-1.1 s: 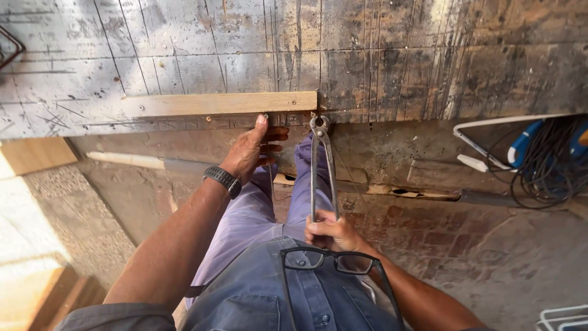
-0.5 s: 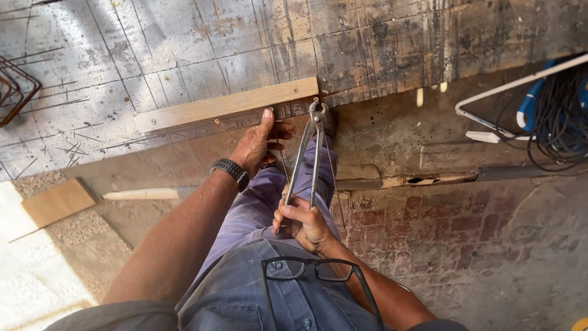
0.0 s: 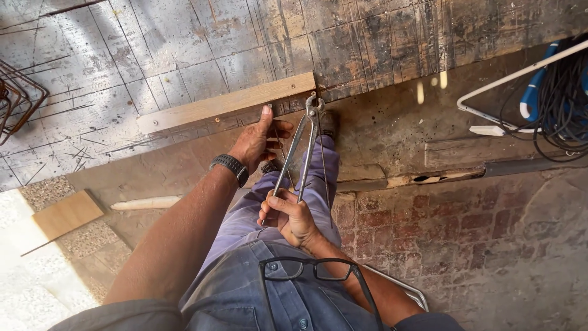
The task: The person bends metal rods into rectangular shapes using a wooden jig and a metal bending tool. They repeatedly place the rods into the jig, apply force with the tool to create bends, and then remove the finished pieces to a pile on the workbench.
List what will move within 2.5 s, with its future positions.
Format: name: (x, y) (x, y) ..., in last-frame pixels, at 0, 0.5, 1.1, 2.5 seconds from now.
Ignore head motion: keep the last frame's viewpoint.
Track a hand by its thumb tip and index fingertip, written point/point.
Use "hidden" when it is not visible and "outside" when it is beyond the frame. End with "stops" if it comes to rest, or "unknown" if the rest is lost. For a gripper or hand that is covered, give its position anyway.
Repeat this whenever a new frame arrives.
metal pincers: (302, 149) (300, 149) (304, 155) (350, 104)
left hand: (268, 106)/(290, 126) (267, 109)/(291, 131) (269, 114)/(286, 146) (278, 117)/(284, 139)
right hand: (267, 197)/(267, 197) (262, 194)/(260, 194) (285, 210)/(272, 191) (338, 167)/(341, 156)

